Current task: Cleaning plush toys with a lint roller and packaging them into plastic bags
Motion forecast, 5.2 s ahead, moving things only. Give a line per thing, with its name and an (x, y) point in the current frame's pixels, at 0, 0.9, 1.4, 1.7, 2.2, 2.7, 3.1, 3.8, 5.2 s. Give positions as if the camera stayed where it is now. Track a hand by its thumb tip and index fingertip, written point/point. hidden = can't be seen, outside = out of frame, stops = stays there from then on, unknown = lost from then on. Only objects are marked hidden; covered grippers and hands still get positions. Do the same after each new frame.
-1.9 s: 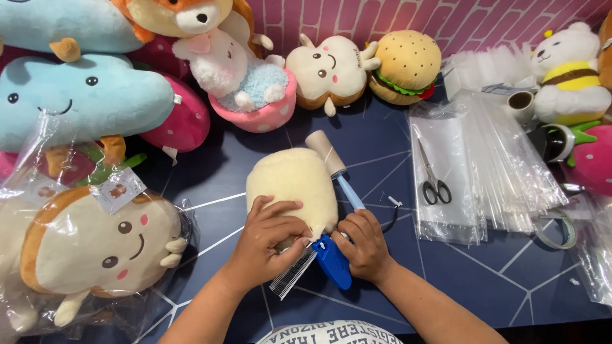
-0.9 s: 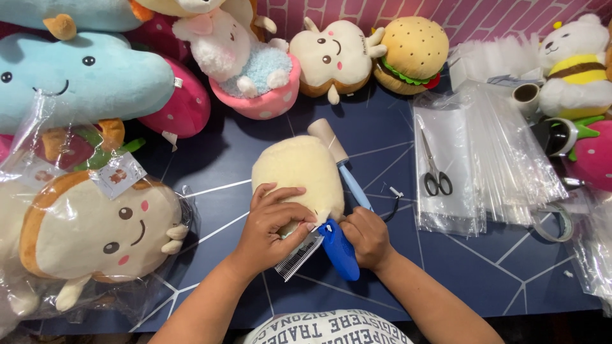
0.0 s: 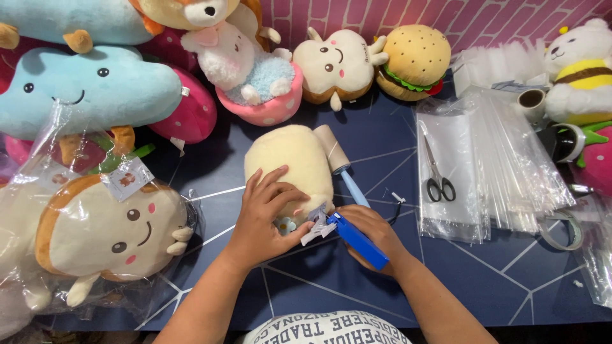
cream plush toy with blue flower: (288, 175) (273, 167) (290, 169) (290, 169) (289, 170) (290, 169) (296, 169) (296, 169) (322, 169)
blue tagging gun: (356, 239) (470, 220) (481, 165) (452, 159) (456, 174) stops
clear plastic bag: hidden hidden hidden hidden hidden hidden (511, 162) (508, 106) (231, 250)
left hand: (313, 222)/(306, 201) (304, 204)/(298, 195) (290, 225)/(259, 179) (288, 226)/(235, 172) (293, 215)/(241, 164) (283, 218)/(235, 172) (265, 221)/(234, 172) (275, 220)/(245, 174) (175, 247)/(108, 203)
right hand: (340, 242)/(334, 217) (434, 212)/(433, 207) (468, 180)/(499, 157) (449, 173)/(465, 152) (336, 209)/(335, 181) (371, 182)/(372, 175) (524, 162)/(548, 155) (518, 172)/(509, 165) (327, 200)/(329, 152)

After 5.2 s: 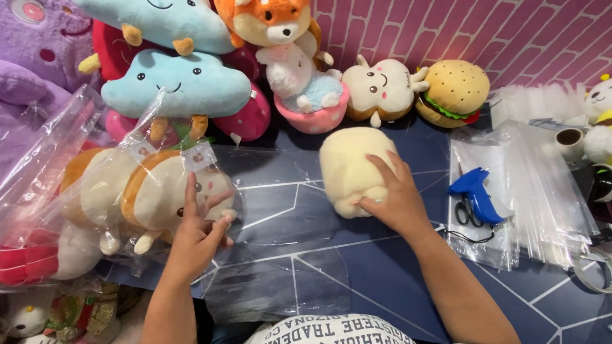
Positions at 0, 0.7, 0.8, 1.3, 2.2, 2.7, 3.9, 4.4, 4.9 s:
cream plush toy with blue flower: (360, 172) (446, 178) (441, 191) (462, 237) (399, 256) (368, 246) (345, 243) stops
clear plastic bag: (273, 229) (319, 211) (327, 216) (308, 196) (301, 176) (304, 174) (301, 172) (310, 173) (331, 187)
left hand: (229, 218)/(185, 171) (276, 191)/(236, 160) (278, 202)/(252, 169) (331, 241)/(335, 222) (315, 206)/(313, 204) (321, 218)/(329, 210) (305, 205)/(315, 193) (311, 212)/(311, 194) (313, 244)/(314, 241)
right hand: (360, 203)/(367, 159) (482, 215)/(493, 164) (476, 230)/(486, 176) (507, 293)/(513, 230) (408, 289)/(427, 234) (400, 291)/(413, 233) (365, 210)/(363, 197) (367, 211)/(362, 200) (385, 230)/(379, 226)

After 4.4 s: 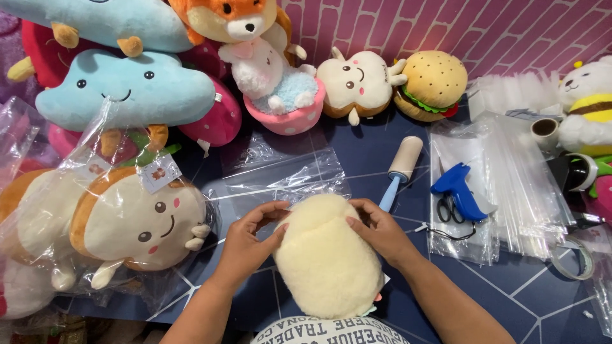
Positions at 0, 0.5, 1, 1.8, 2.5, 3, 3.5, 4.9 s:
cream plush toy with blue flower: (327, 256) (330, 258) (331, 255) (321, 244) (323, 231) (328, 222) (326, 216) (330, 191)
clear plastic bag: (285, 182) (308, 197) (314, 205) (310, 204) (313, 197) (322, 200) (322, 201) (326, 208)
left hand: (287, 226)/(287, 205) (291, 263)/(292, 260) (295, 271)/(288, 250) (279, 262)/(278, 264) (297, 252)/(280, 257) (291, 270)/(289, 250) (301, 243)/(277, 267) (341, 242)/(357, 227)
right hand: (348, 218)/(342, 205) (366, 237)/(361, 234) (377, 258)/(368, 249) (350, 267)/(361, 246) (347, 264)/(353, 229) (355, 247)/(363, 239) (353, 245)/(358, 249) (378, 243)/(378, 218)

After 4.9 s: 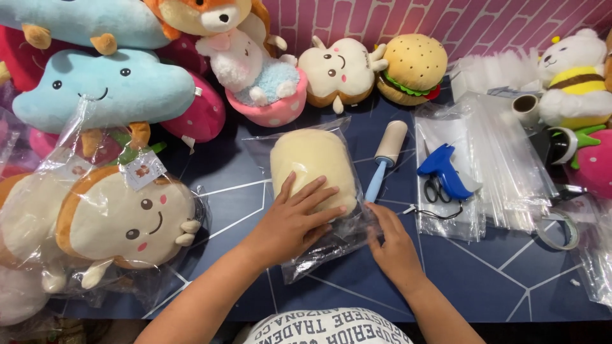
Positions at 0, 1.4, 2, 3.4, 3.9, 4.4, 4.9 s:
left hand: (329, 227)/(344, 212) (276, 260)/(281, 256) (276, 267)/(270, 258) (275, 265)/(280, 259) (277, 263)/(283, 247) stops
right hand: (368, 228)/(366, 203) (383, 230)/(382, 230) (390, 248)/(380, 244) (378, 256)/(392, 252) (386, 250)/(374, 239) (384, 248)/(375, 239) (385, 259)/(373, 243)

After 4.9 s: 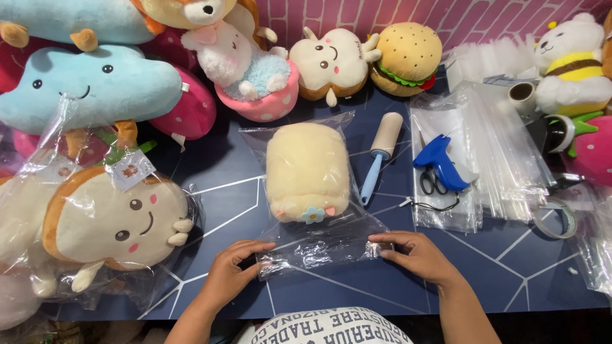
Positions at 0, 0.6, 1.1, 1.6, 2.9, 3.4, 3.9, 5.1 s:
left hand: (270, 263)/(274, 245) (265, 256)/(275, 247) (266, 257)/(272, 249) (261, 251)/(250, 260) (258, 251)/(254, 242) (277, 271)/(274, 246) (270, 263)/(271, 255) (266, 242)/(259, 258)
right hand: (381, 253)/(369, 238) (375, 242)/(368, 237) (375, 236)/(368, 238) (379, 227)/(375, 228) (381, 227)/(387, 234) (379, 235)/(366, 231) (384, 237)/(367, 238) (361, 235)/(365, 239)

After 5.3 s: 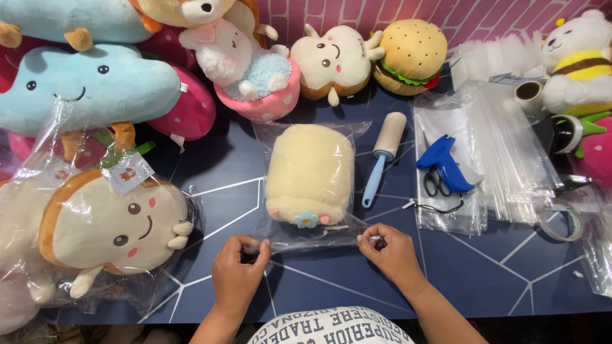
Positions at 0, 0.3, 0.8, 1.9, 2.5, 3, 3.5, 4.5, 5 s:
cream plush toy with blue flower: (309, 175) (309, 175) (309, 175) (309, 175) (309, 175) (309, 175) (309, 175) (316, 154) (316, 152)
clear plastic bag: (311, 186) (310, 185) (310, 184) (311, 184) (311, 184) (310, 183) (308, 184) (315, 158) (316, 156)
left hand: (265, 243)/(255, 249) (255, 250)/(278, 245) (313, 246)/(306, 242) (310, 248)/(301, 240) (288, 243)/(290, 239) (284, 240)/(270, 240) (265, 246)/(243, 227) (322, 212)/(328, 209) (326, 211)/(326, 212)
right hand: (359, 239)/(364, 244) (361, 238)/(367, 244) (363, 237)/(368, 242) (342, 243)/(333, 245) (342, 240)/(329, 243) (340, 238)/(328, 239) (338, 237)/(330, 236) (350, 214)/(339, 205) (338, 215)/(336, 212)

